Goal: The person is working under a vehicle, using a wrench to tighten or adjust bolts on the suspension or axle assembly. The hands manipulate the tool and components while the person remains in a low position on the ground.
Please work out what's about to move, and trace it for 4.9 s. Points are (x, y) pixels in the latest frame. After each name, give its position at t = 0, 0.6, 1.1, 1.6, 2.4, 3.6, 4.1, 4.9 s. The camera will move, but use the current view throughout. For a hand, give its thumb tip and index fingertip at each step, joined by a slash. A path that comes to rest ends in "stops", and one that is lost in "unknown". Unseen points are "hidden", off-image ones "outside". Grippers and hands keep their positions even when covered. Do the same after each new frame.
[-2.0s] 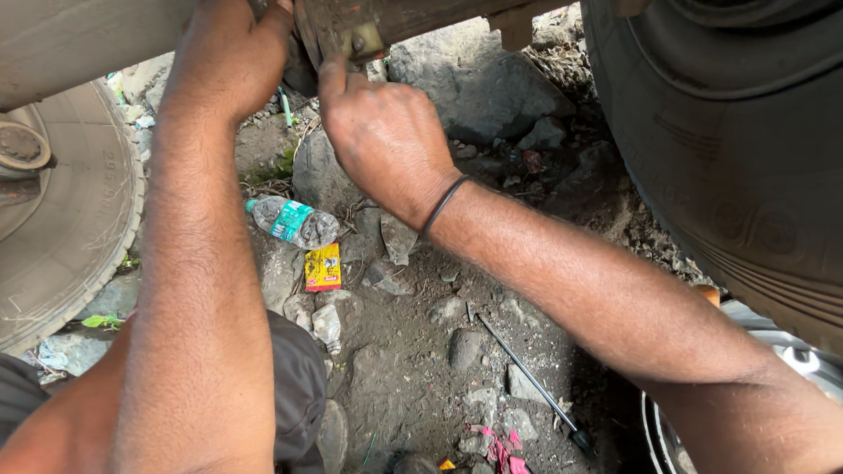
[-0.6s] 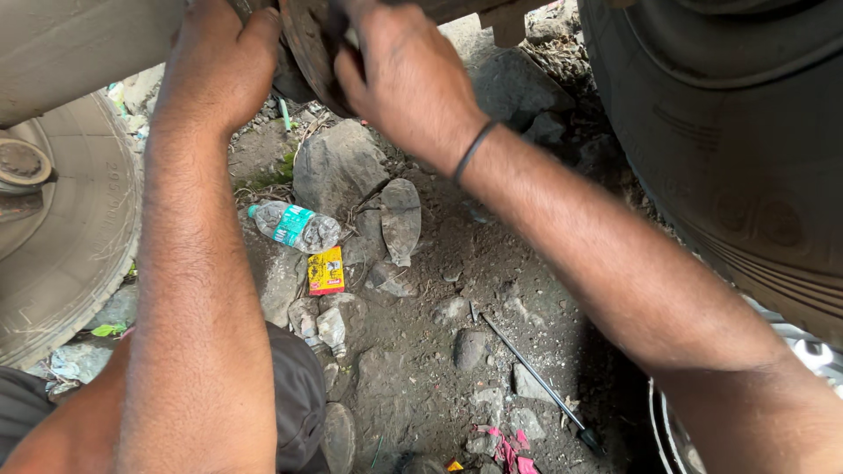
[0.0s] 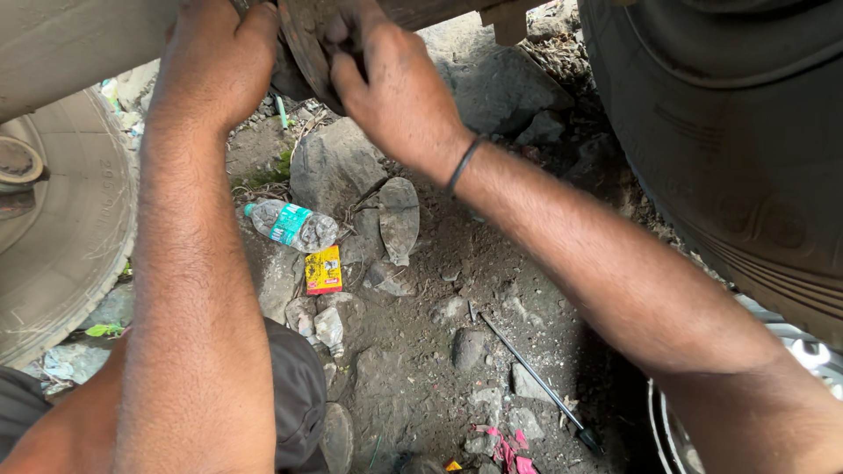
small metal wrench: hidden hidden (361, 93) (343, 78) (392, 84) (381, 63) stops
left hand: (264, 5)/outside (257, 3)/outside (251, 9)/(226, 13) (239, 12)/outside (305, 1)/outside outside/(284, 4) outside (309, 7)/outside
right hand: (348, 46)/(346, 28) (334, 46)/(337, 25) (364, 105)/(353, 56) (360, 94)/(357, 80) (419, 102)/(398, 85) (395, 63)/(389, 63) (393, 65)/(392, 80) (389, 62)/(386, 75)

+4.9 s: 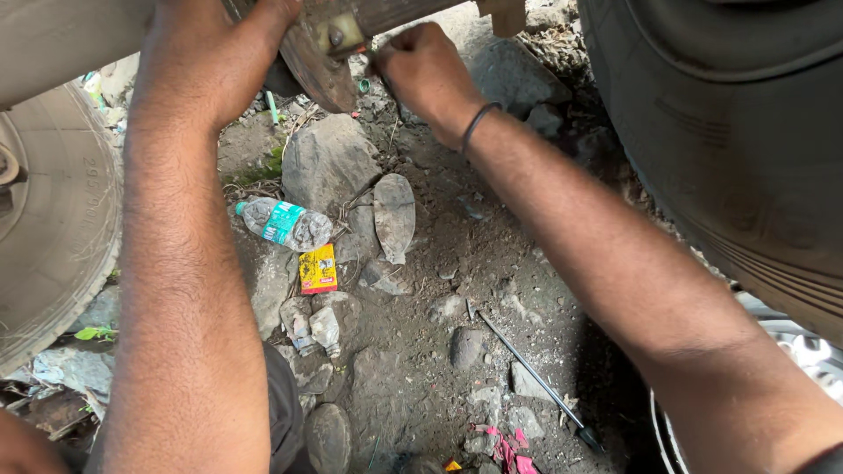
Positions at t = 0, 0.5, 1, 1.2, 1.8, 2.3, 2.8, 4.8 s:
small metal wrench: (371, 59) (359, 79) (342, 64) (349, 14) outside outside hidden hidden
left hand: (290, 1)/outside outside outside outside outside outside outside outside
right hand: (378, 59)/(375, 73) (371, 76)/(364, 94) (362, 63)/(340, 86) (366, 28)/(343, 40) outside outside outside outside

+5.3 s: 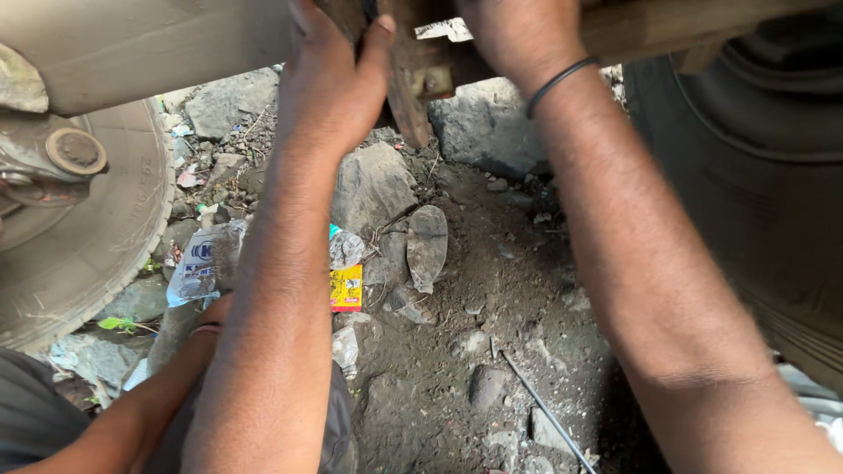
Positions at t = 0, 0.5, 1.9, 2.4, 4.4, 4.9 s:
left hand: (385, 27)/outside (366, 15)/(296, 23) (337, 26)/(281, 38) (335, 23)/(276, 37) (328, 21)/(260, 35) (334, 26)/(265, 36)

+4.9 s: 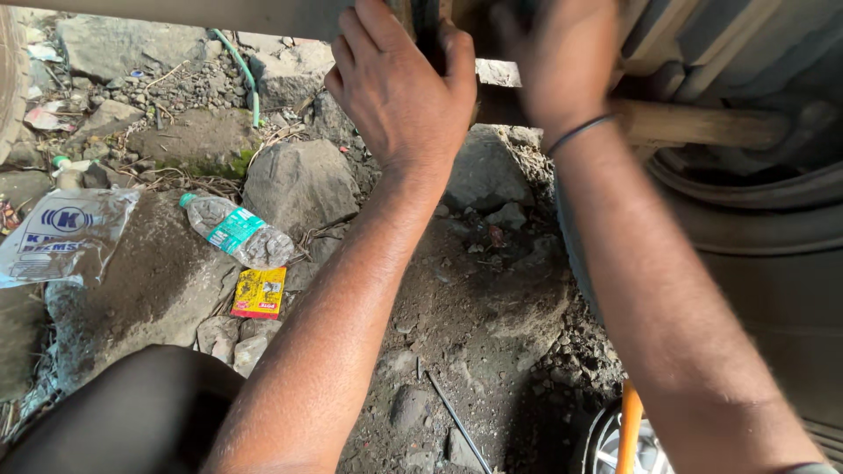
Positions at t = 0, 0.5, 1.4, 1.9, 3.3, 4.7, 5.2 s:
small metal wrench: hidden (550, 36) hidden hidden outside outside outside
left hand: (453, 28)/(375, 2) (460, 28)/outside (451, 26)/(378, 4) (449, 25)/(384, 7) (442, 29)/(404, 16) (414, 27)/(405, 38) (412, 26)/(405, 32)
right hand: (549, 5)/(576, 2) (537, 43)/(541, 27) unknown

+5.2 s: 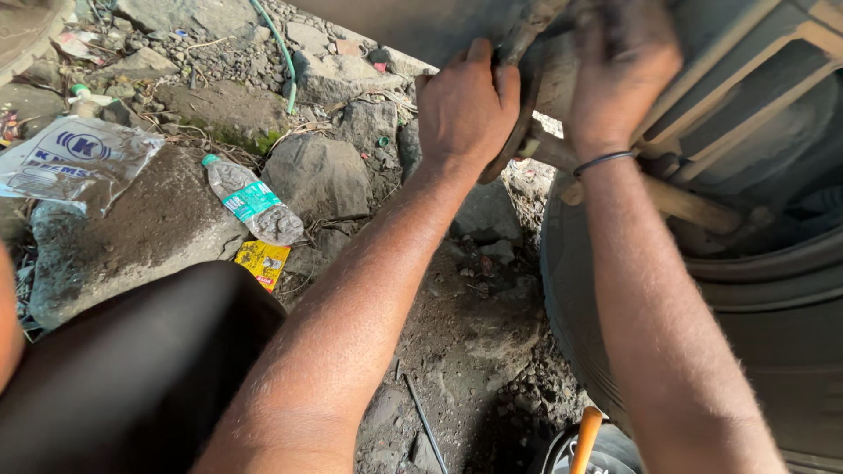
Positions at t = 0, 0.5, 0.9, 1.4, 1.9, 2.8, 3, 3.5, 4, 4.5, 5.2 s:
small metal wrench: (566, 24) hidden hidden hidden hidden hidden hidden (602, 80) (635, 89) (631, 97) (640, 119)
left hand: (498, 65)/(487, 68) (498, 61)/(485, 62) (505, 64)/(489, 63) (502, 63)/(486, 67) (502, 61)/(486, 59) (503, 61)/(490, 59) (498, 63)/(487, 60) (502, 63)/(487, 55) (529, 51)/(514, 31) (543, 62)/(521, 45) (537, 57)/(515, 39)
right hand: (580, 22)/(585, 10) (558, 52)/(557, 37) (573, 26)/(579, 42) (589, 1)/(608, 34) (601, 51)/(619, 27) (557, 51)/(553, 52) (630, 5)/(636, 46) (636, 92)/(638, 78) (639, 86)/(647, 80) (629, 89)/(636, 92) (634, 114)/(645, 102)

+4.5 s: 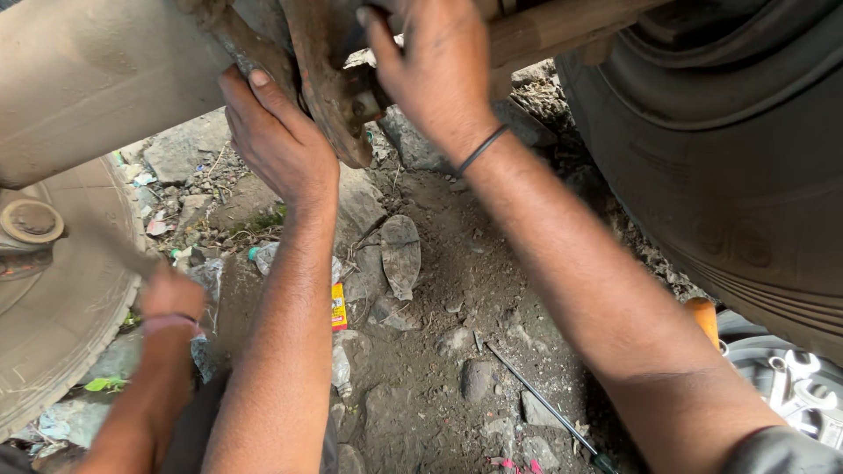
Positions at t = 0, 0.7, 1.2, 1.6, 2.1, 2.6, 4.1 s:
small metal wrench: (379, 16) (386, 41) (346, 87) (354, 67) (350, 74) (377, 80) (391, 78)
left hand: (259, 77)/(252, 68) (258, 74)/(250, 65) (262, 72)/(249, 61) (265, 71)/(253, 60) (263, 69)/(243, 53) (261, 70)/(246, 54) (255, 71)/(237, 59)
right hand: (369, 12)/(380, 7) (375, 43)/(368, 24) (369, 84)/(352, 70) (369, 65)/(354, 52) (365, 67)/(360, 48) (390, 73)/(377, 58) (414, 64)/(406, 69)

